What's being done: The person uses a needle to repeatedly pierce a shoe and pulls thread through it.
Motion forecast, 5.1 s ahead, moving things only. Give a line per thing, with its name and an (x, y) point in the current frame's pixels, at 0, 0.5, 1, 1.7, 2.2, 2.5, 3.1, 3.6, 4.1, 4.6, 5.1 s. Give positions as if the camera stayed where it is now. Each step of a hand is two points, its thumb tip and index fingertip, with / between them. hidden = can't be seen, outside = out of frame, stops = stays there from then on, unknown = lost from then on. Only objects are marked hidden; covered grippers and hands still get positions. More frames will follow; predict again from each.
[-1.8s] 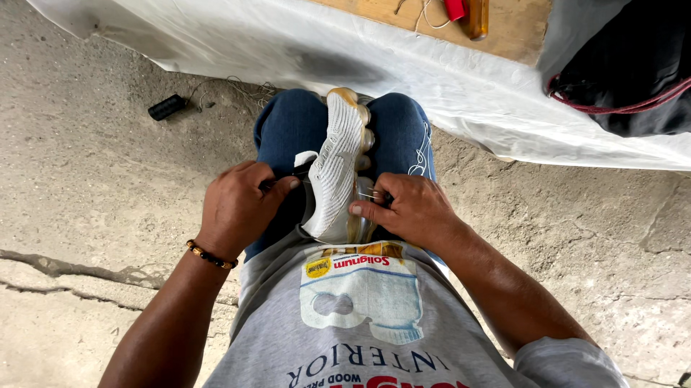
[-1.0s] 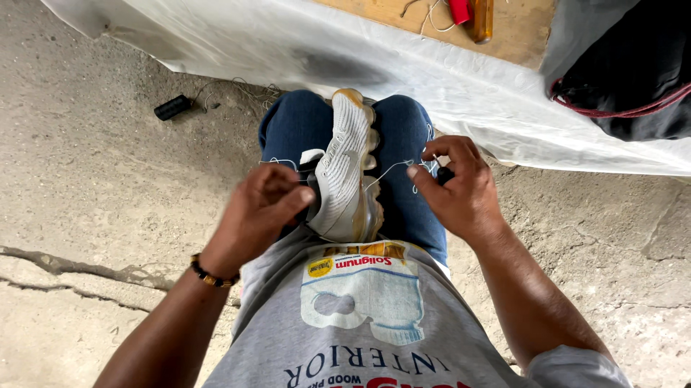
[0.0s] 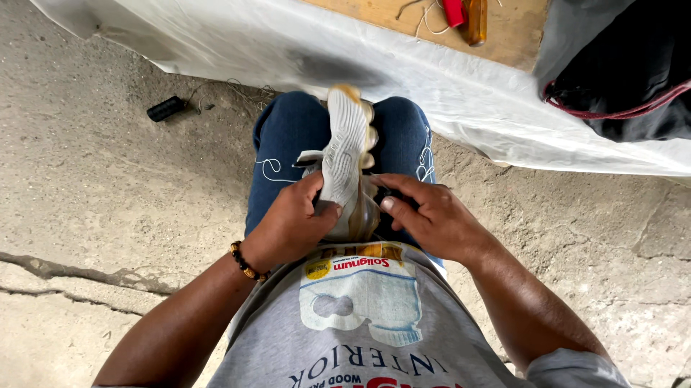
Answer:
white stitching thread: (424, 165) (424, 165) (424, 165) (424, 165) (424, 165) (424, 165) (424, 165) (295, 174) (303, 211) (297, 207) (423, 156)
left hand: (338, 203)/(342, 187) (348, 209)/(354, 199) (345, 212)/(349, 203) (350, 211)/(353, 204) (349, 208)/(353, 204) (349, 210)/(353, 206) (348, 208)/(346, 204) (290, 186)/(294, 175) (307, 210)/(309, 219) (302, 200)/(317, 200) (315, 192)/(316, 190)
right hand: (386, 199)/(373, 180) (390, 209)/(376, 191) (391, 205)/(374, 190) (387, 202)/(380, 202) (383, 204)/(375, 201) (381, 204)/(370, 202) (374, 194)/(364, 194) (381, 200)/(379, 194) (383, 201)/(377, 189) (379, 200)/(382, 189) (379, 206)/(383, 191)

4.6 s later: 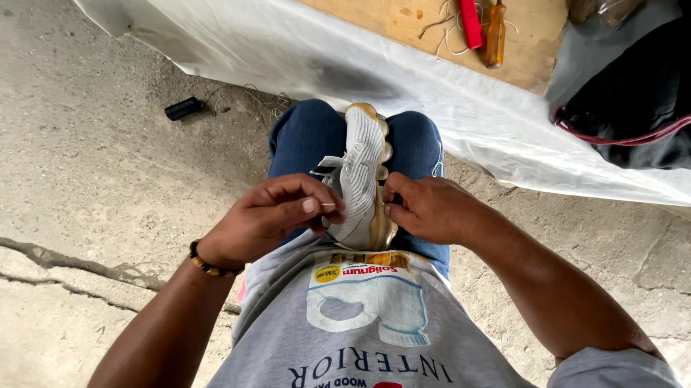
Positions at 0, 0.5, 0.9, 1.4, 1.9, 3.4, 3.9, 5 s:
white sneaker with tan sole: (363, 177) (367, 172) (366, 173) (366, 170) (368, 169) (360, 169) (382, 222) (382, 222)
red-handled stitching awl: (395, 199) (397, 202) (397, 201) (398, 202) (400, 204) (405, 214) (397, 204) (453, 232)
white stitching thread: (328, 205) (437, 170) (437, 166) (433, 168) (433, 166) (434, 187) (391, 202) (412, 194)
left hand: (318, 204)/(332, 204) (326, 198)/(327, 197) (326, 195)/(340, 191) (351, 206)/(369, 200) (349, 212)/(370, 205) (307, 194)/(292, 203) (293, 173)/(276, 190) (342, 189)/(347, 166)
right hand: (389, 210)/(392, 200) (389, 216)/(393, 202) (386, 214)/(390, 202) (383, 214)/(389, 203) (389, 218)/(394, 203) (381, 224)/(398, 205) (399, 201)/(394, 193) (442, 213)/(419, 216)

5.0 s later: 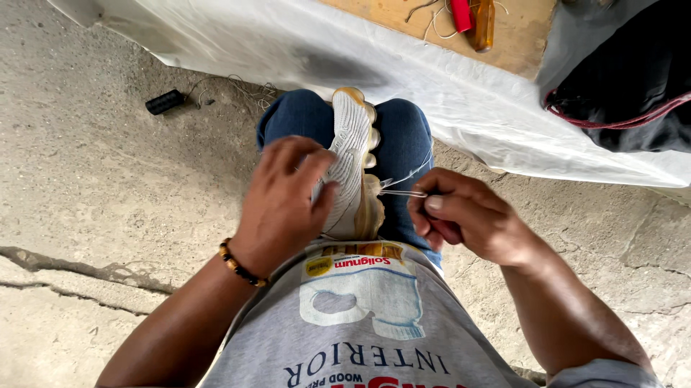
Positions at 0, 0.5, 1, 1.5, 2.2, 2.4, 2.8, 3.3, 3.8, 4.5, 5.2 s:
red-handled stitching awl: (445, 224) (509, 228) (410, 186) (603, 190) (507, 136) (456, 168) (427, 174) (390, 178) (436, 209) (391, 201) (392, 200)
white stitching thread: (402, 188) (423, 168) (410, 163) (414, 170) (414, 158) (406, 152) (396, 154) (401, 133) (398, 143) stops
left hand: (330, 182)/(335, 159) (416, 182)/(401, 186) (426, 138)/(430, 127) (376, 146)/(380, 147) (401, 166)/(398, 173) (395, 149)/(390, 160) (382, 143)/(386, 139) (313, 197)/(321, 181) (310, 189)/(304, 200) (316, 199)/(300, 184) (291, 171)/(267, 181)
right hand: (434, 205)/(411, 209) (488, 246)/(461, 206) (381, 180)/(388, 190) (633, 156)/(577, 109) (469, 134)/(484, 70) (431, 165)/(428, 163) (394, 171)/(392, 166) (388, 194)/(376, 168) (444, 184)/(436, 200) (358, 214)/(387, 207) (359, 215)/(384, 209)

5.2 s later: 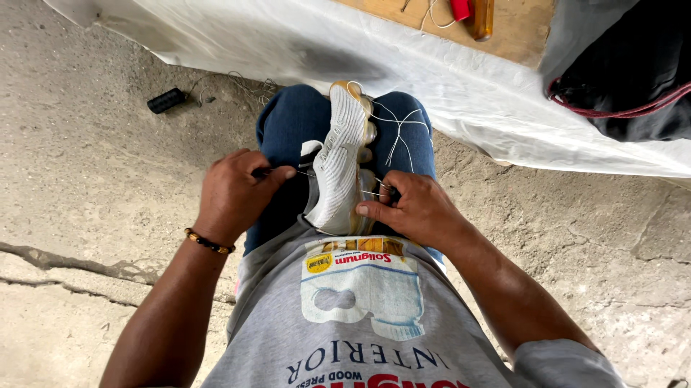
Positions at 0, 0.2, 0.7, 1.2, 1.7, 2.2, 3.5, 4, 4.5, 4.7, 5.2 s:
white sneaker with tan sole: (342, 160) (345, 159) (349, 161) (350, 161) (361, 183) stops
red-handled stitching awl: (392, 194) (416, 185) (445, 147) (403, 123) (438, 127) (452, 119) hidden hidden outside stops
white stitching thread: (397, 134) (400, 134) (405, 139) (388, 155) (405, 151) (412, 143) (443, 128) (465, 127) (497, 162) stops
small glass bottle: hidden hidden hidden hidden hidden outside outside outside (465, 89) (445, 96) (423, 96)
left hand: (289, 166)/(266, 176) (284, 153)/(269, 143) (331, 148)/(328, 146) (334, 151)/(336, 149) (389, 134)/(396, 115) (384, 131)/(385, 129) (377, 138)/(375, 143) (407, 96)/(416, 82) (487, 98)/(451, 72) (483, 109)/(427, 93) (445, 64)/(395, 91)
right hand: (359, 210)/(384, 203) (379, 185)/(385, 181) (433, 144)/(441, 146) (393, 122)/(402, 124) (409, 134)/(408, 139) (415, 122)/(419, 103) outside outside (438, 117)/(440, 80) (413, 128)/(425, 110) (402, 107)/(422, 82)

